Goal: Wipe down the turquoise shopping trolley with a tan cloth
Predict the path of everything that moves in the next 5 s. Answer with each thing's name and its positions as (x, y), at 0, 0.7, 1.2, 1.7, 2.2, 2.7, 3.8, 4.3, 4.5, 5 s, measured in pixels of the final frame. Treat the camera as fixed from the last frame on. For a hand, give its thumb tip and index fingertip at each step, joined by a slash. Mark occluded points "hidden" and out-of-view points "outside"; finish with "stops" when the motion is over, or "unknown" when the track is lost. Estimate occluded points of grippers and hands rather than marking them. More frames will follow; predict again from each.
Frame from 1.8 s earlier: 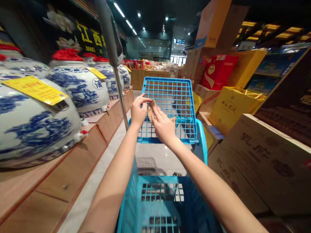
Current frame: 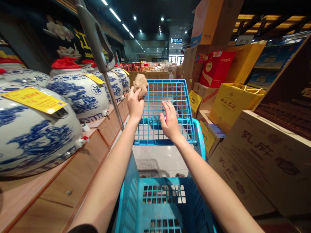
tan cloth: (140, 85) (149, 89) (154, 96) (162, 104) (168, 111) (169, 112) (168, 109) (166, 105) (171, 110) (167, 104)
left hand: (142, 96)/(143, 88) (146, 102)/(154, 95) (149, 106)/(159, 102) (154, 114)/(166, 109) (166, 120)/(175, 120) (167, 121)/(176, 123) (164, 120)/(173, 120) (157, 115)/(166, 114) (163, 117)/(173, 115) (159, 113)/(167, 108)
right hand: (161, 114)/(159, 101) (176, 107)/(182, 94) (184, 106)/(188, 93) (183, 106)/(184, 95) (180, 106)/(180, 96) (183, 105)/(182, 96) (182, 104)/(179, 98) stops

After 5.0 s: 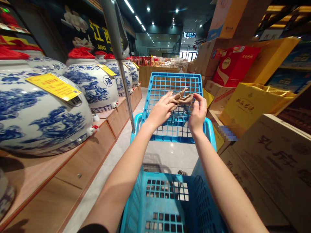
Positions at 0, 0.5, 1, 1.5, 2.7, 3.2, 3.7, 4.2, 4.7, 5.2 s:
tan cloth: (180, 99) (180, 103) (186, 107) (186, 108) (185, 103) (176, 93) (185, 98) (179, 84) (170, 73) (156, 74)
left hand: (170, 108)/(179, 104) (169, 108)/(179, 107) (175, 111)/(185, 111) (181, 115)/(188, 115) (174, 109)/(183, 108) (174, 108)/(180, 101) (174, 105)/(178, 97) (165, 103)/(163, 92) (164, 103)/(163, 95) (165, 104)/(162, 95)
right hand: (196, 101)/(192, 95) (197, 101)/(194, 94) (198, 101)/(194, 95) (197, 101)/(193, 94) (195, 102)/(191, 96) (173, 112)/(176, 94) (189, 100)/(188, 96) (175, 99)/(171, 88) (171, 86)/(163, 79) (156, 83)/(147, 83)

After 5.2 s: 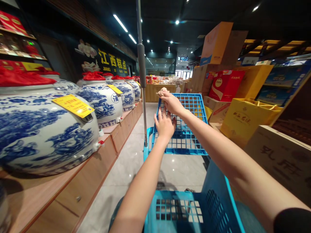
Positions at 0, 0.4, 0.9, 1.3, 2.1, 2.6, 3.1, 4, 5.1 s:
tan cloth: (163, 93) (180, 95) (165, 95) (163, 97) (175, 90) (170, 93) (177, 92) (185, 97) (186, 93)
left hand: (173, 118)/(169, 111) (173, 118)/(172, 110) (165, 117)/(162, 107) (166, 117)/(155, 109) (168, 117)/(156, 108) (168, 116)/(156, 108) (166, 116)/(155, 108) (166, 117)/(153, 108) (172, 118)/(170, 112)
right hand: (163, 101)/(156, 100) (183, 102)/(175, 96) (165, 101)/(159, 100) (168, 104)/(161, 106) (176, 98)/(168, 97) (177, 100)/(169, 101) (181, 102)/(172, 102) (188, 109)/(180, 106) (186, 101)/(178, 100)

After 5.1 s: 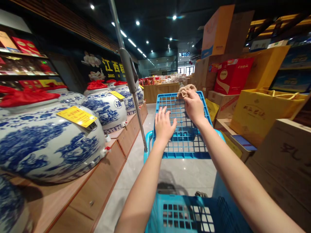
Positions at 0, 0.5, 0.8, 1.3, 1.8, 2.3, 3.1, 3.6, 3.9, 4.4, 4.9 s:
tan cloth: (186, 91) (196, 90) (199, 93) (203, 97) (201, 98) (202, 98) (202, 126) (195, 89) (202, 116) (209, 134) (195, 97)
left hand: (173, 119)/(171, 113) (172, 120)/(170, 113) (173, 119)/(172, 113) (173, 119)/(173, 112) (172, 120)/(171, 112) (172, 119)/(172, 112) (184, 123)/(181, 111) (185, 125)/(183, 112) (184, 125)/(182, 112) (186, 125)/(183, 113) (183, 124)/(183, 114)
right hand: (186, 100)/(178, 99) (191, 101)/(184, 95) (196, 103)/(189, 99) (202, 109)/(194, 103) (201, 110)/(192, 107) (203, 109)/(193, 105) (208, 140)/(195, 135) (195, 99)/(186, 93) (204, 132)/(192, 122) (213, 150)/(200, 140) (192, 110)/(184, 101)

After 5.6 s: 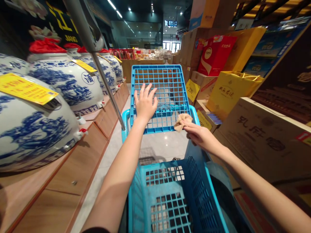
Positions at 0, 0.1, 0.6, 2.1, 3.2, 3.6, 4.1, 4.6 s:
tan cloth: (183, 122) (188, 116) (183, 118) (162, 122) (157, 125) (168, 115) (156, 118) (163, 118)
left hand: (155, 99)/(159, 88) (155, 99)/(158, 88) (169, 107)/(172, 96) (158, 102)/(164, 99) (162, 101)/(165, 95) (153, 113)/(157, 100) (146, 126)/(147, 112) (142, 128)/(147, 113)
right hand: (189, 133)/(177, 130) (189, 130)/(178, 125) (186, 135)/(174, 125) (169, 134)/(158, 131) (165, 139)/(150, 135) (174, 129)/(162, 119) (159, 130)/(147, 123) (167, 134)/(155, 122)

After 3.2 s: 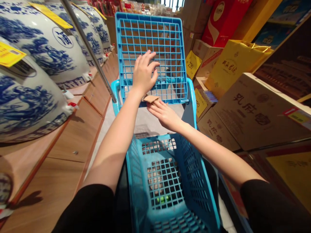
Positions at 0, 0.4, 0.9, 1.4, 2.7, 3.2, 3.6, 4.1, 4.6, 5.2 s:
tan cloth: (151, 100) (164, 88) (150, 92) (158, 92) (160, 94) (156, 102) (162, 98) (125, 97) (131, 101) (110, 66)
left hand: (157, 71)/(161, 64) (148, 86)/(152, 70) (140, 99)/(141, 84) (136, 102)/(140, 85) (130, 104)/(135, 89) (151, 102)/(152, 92) (156, 109)/(165, 99) (134, 108)/(136, 102) (136, 110)/(141, 103) (120, 77)/(124, 71)
right hand: (159, 114)/(144, 109) (169, 104)/(157, 93) (153, 105)/(141, 97) (161, 109)/(150, 96) (163, 110)/(155, 95) (155, 110)/(150, 95) (173, 95)/(168, 87) (177, 98)/(172, 91) (165, 105)/(167, 93) (163, 106)/(164, 96)

